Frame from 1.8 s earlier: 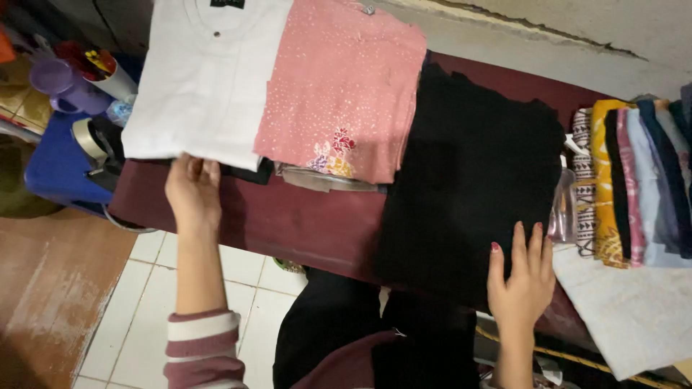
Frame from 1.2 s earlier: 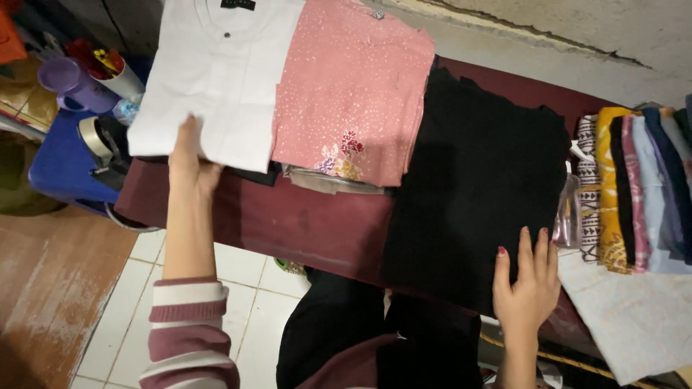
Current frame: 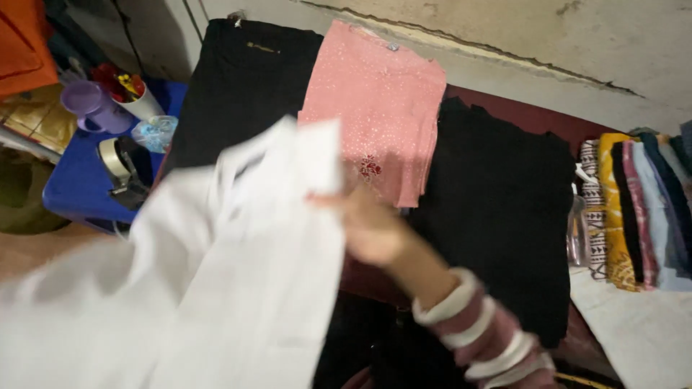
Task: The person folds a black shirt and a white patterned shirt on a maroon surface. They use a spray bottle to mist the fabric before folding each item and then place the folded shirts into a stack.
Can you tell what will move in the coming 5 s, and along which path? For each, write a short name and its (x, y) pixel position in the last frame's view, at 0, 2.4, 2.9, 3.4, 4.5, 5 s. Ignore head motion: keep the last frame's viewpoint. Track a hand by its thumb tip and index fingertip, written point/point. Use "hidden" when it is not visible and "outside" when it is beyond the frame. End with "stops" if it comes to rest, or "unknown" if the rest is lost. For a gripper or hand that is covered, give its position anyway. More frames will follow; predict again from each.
white collarless shirt: (222, 286) (384, 116) (384, 116) (384, 116) (368, 122) (237, 132)
black shirt with gold label: (243, 97) (253, 289) (340, 271) (497, 233) (498, 223) (506, 223)
clothes pile with pink patterned shirt: (376, 110) (376, 110) (376, 110) (376, 110) (315, 197) (198, 225)
right hand: (314, 201)/(304, 184) (289, 334)/(284, 293) outside/(459, 367) (557, 313)/(563, 294) (547, 305)/(560, 294) (557, 303)/(572, 292)

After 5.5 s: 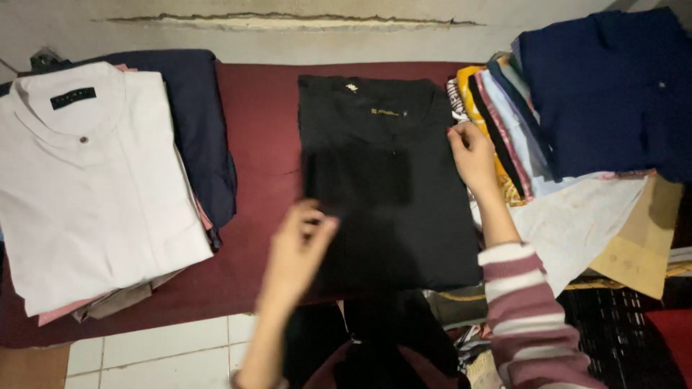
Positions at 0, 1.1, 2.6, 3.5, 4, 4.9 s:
clear spray bottle: (474, 194) (533, 173) (413, 283) (397, 322) (493, 315) (498, 298)
left hand: (324, 222)/(309, 203) (314, 265)/(319, 260) (309, 265)/(315, 260) (302, 252)/(306, 248) (305, 255)/(311, 252) (352, 96)/(345, 84)
right hand: (453, 130)/(456, 129) (538, 129)/(518, 109) (384, 257)/(381, 235) (375, 312)/(377, 293) (496, 269)/(471, 273) (517, 256)/(489, 253)

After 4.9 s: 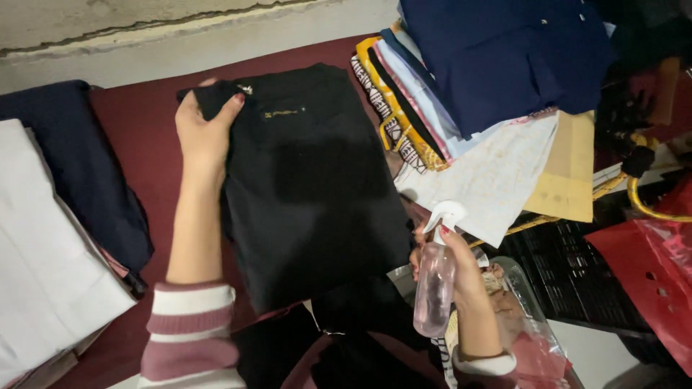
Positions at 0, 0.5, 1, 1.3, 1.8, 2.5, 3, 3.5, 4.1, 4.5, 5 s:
black shirt with gold label: (308, 184) (307, 225) (305, 224) (305, 221) (305, 222) (296, 211) (301, 192) (294, 191) (294, 191) (302, 181) (282, 161)
clear spray bottle: (436, 276) (429, 221) (361, 158) (384, 136) (382, 137) (395, 147) (441, 233) (425, 243) (442, 260) (441, 264) (372, 240)
left hand: (241, 103)/(229, 92) (349, 257)/(365, 237) (347, 258)/(365, 240) (347, 256)/(366, 240) (347, 260)/(366, 242) (343, 227)/(365, 206) (311, 135)/(283, 99) (365, 263)/(342, 204) (347, 263)/(357, 226) (337, 224)/(347, 199) (267, 125)/(280, 128)
right hand: (444, 230)/(422, 232) (433, 171)/(398, 159) (328, 107)/(316, 126) (368, 82)/(351, 109) (377, 78)/(340, 88) (395, 88)/(371, 111) (451, 179)/(412, 177) (435, 195)/(408, 192) (452, 213)/(425, 207) (459, 213)/(424, 203) (398, 186)/(368, 191)

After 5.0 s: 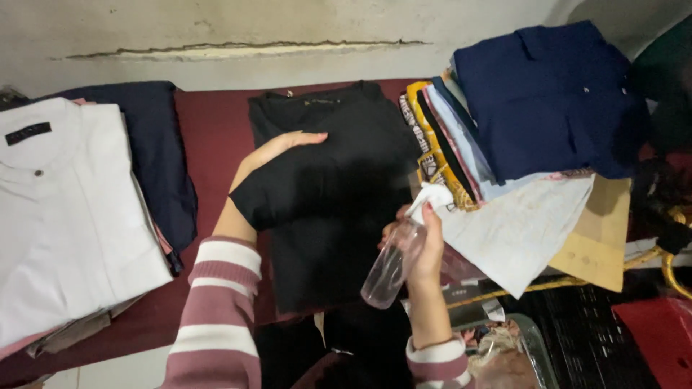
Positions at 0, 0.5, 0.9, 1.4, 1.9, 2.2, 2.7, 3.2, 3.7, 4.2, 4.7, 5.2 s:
black shirt with gold label: (330, 168) (335, 163) (332, 166) (342, 183) (339, 197) (339, 197) (339, 197) (339, 197) (333, 162) (338, 191) stops
clear spray bottle: (398, 254) (329, 293) (381, 280) (345, 322) (373, 279) (336, 175) (427, 132) (471, 198) (394, 272) (439, 194) (428, 180) (416, 167)
left hand: (323, 135)/(333, 140) (327, 135)/(338, 144) (326, 136)/(340, 145) (368, 224)/(382, 202) (328, 295)/(309, 255) (306, 303)/(304, 279) (361, 297)/(354, 261) (343, 207)/(343, 186) (295, 161)/(300, 160) (332, 191)/(328, 173) (354, 170)/(327, 132) (352, 155)/(333, 121)
right hand: (431, 207)/(401, 208) (332, 251)/(318, 250) (395, 231)/(370, 238) (324, 328)/(317, 301) (316, 283)/(310, 259) (272, 161)/(291, 166) (405, 83)/(396, 105) (473, 145)/(440, 157) (385, 224)/(370, 233) (441, 155)/(438, 154) (374, 147)/(398, 114) (374, 141)/(385, 117)

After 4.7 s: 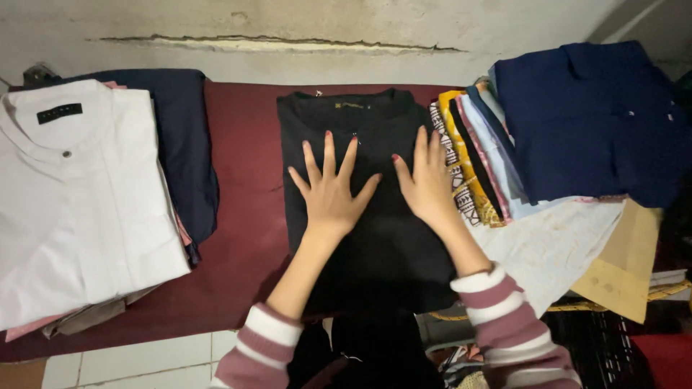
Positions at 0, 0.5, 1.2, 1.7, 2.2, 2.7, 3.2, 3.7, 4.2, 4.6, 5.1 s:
black shirt with gold label: (365, 197) (365, 197) (362, 207) (364, 215) (358, 211) stops
clear spray bottle: (448, 194) (437, 180) (437, 180) (437, 180) (444, 189) (491, 219) (424, 172) (403, 233) (332, 256) (359, 289) (474, 345)
left hand: (377, 181)/(353, 140) (375, 165)/(359, 129) (300, 299)/(296, 291) (279, 304)/(281, 301) (285, 305)/(289, 295) (292, 308)/(290, 295) (295, 320)/(292, 293) (295, 297)/(302, 281) (353, 224)/(361, 213) (356, 213)/(361, 209) (306, 276)/(310, 261)
right hand: (399, 159)/(427, 127) (398, 151)/(412, 127) (444, 271)/(446, 273) (451, 288)/(456, 289) (435, 202)/(458, 177) (488, 191)/(498, 156) (419, 119)/(397, 130) (376, 221)/(369, 214) (295, 260)/(298, 234) (336, 301)/(349, 274) (461, 306)/(451, 301)

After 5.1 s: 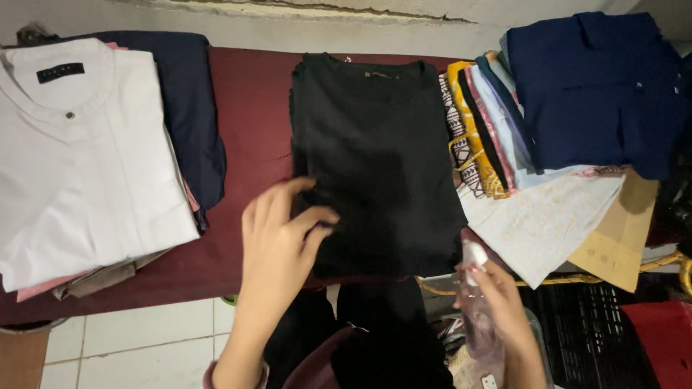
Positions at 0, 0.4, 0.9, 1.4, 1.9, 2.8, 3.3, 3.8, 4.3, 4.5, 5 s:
black shirt with gold label: (376, 168) (376, 168) (376, 168) (376, 168) (376, 168) (376, 168) (376, 168) (369, 176) (367, 172) (366, 173) (359, 171)
stack of black folded clothes: hidden hidden hidden hidden hidden hidden hidden (295, 169) (295, 144) (293, 143) (289, 138)
clear spray bottle: (479, 308) (480, 212) (456, 120) (490, 209) (390, 306) (469, 174) (460, 165) (451, 156) (442, 146) stops
left hand: (325, 232)/(329, 218) (420, 247)/(404, 198) (430, 237)/(416, 196) (429, 236)/(408, 187) (338, 224)/(332, 182) (321, 245)/(300, 215) (313, 265)/(308, 261) (314, 212)/(295, 199) (316, 155)/(300, 155) (314, 147)/(300, 148) (312, 145)/(288, 138)
right hand: (469, 271)/(458, 268) (469, 169)/(449, 182) (453, 61)/(427, 84) (498, 155)/(477, 157) (375, 269)/(378, 268) (467, 136)/(470, 150) (437, 217)/(451, 200) (449, 201)/(447, 205) (421, 161)/(430, 148) (430, 156)/(434, 155) (418, 143)/(424, 141)

